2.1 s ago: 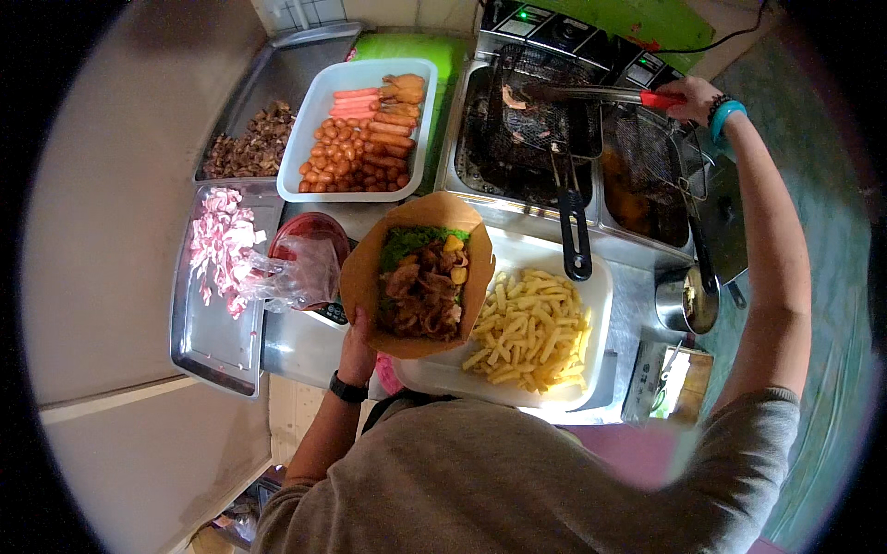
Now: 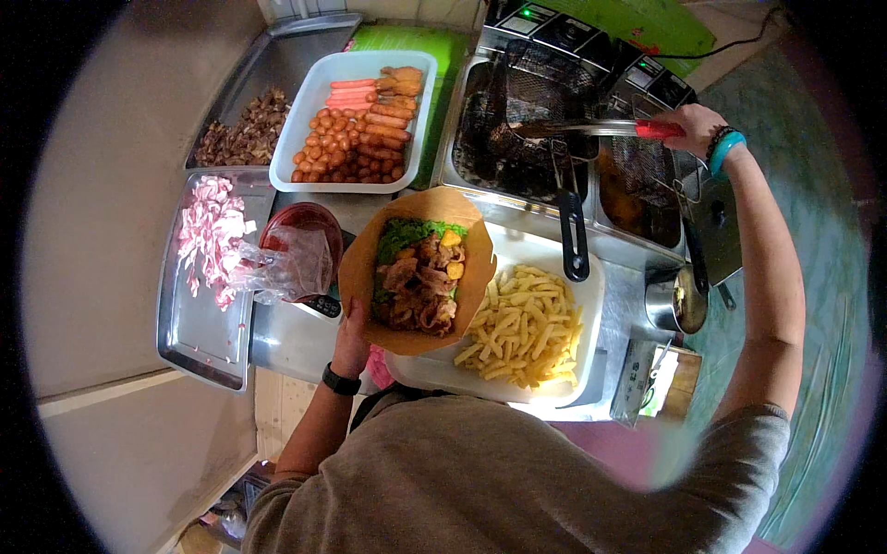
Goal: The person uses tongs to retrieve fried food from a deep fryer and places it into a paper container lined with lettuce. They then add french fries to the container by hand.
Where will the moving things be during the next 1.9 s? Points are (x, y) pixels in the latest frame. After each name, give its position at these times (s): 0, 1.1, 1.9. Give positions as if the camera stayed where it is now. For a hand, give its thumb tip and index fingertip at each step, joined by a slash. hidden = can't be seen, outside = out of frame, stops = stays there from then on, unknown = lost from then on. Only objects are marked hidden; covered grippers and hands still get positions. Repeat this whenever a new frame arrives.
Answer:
metal tongs with red handles: (599, 129) (574, 239) (616, 130)
right hand: (676, 143)/(658, 118) (695, 285)/(687, 236) (689, 150)/(674, 122)

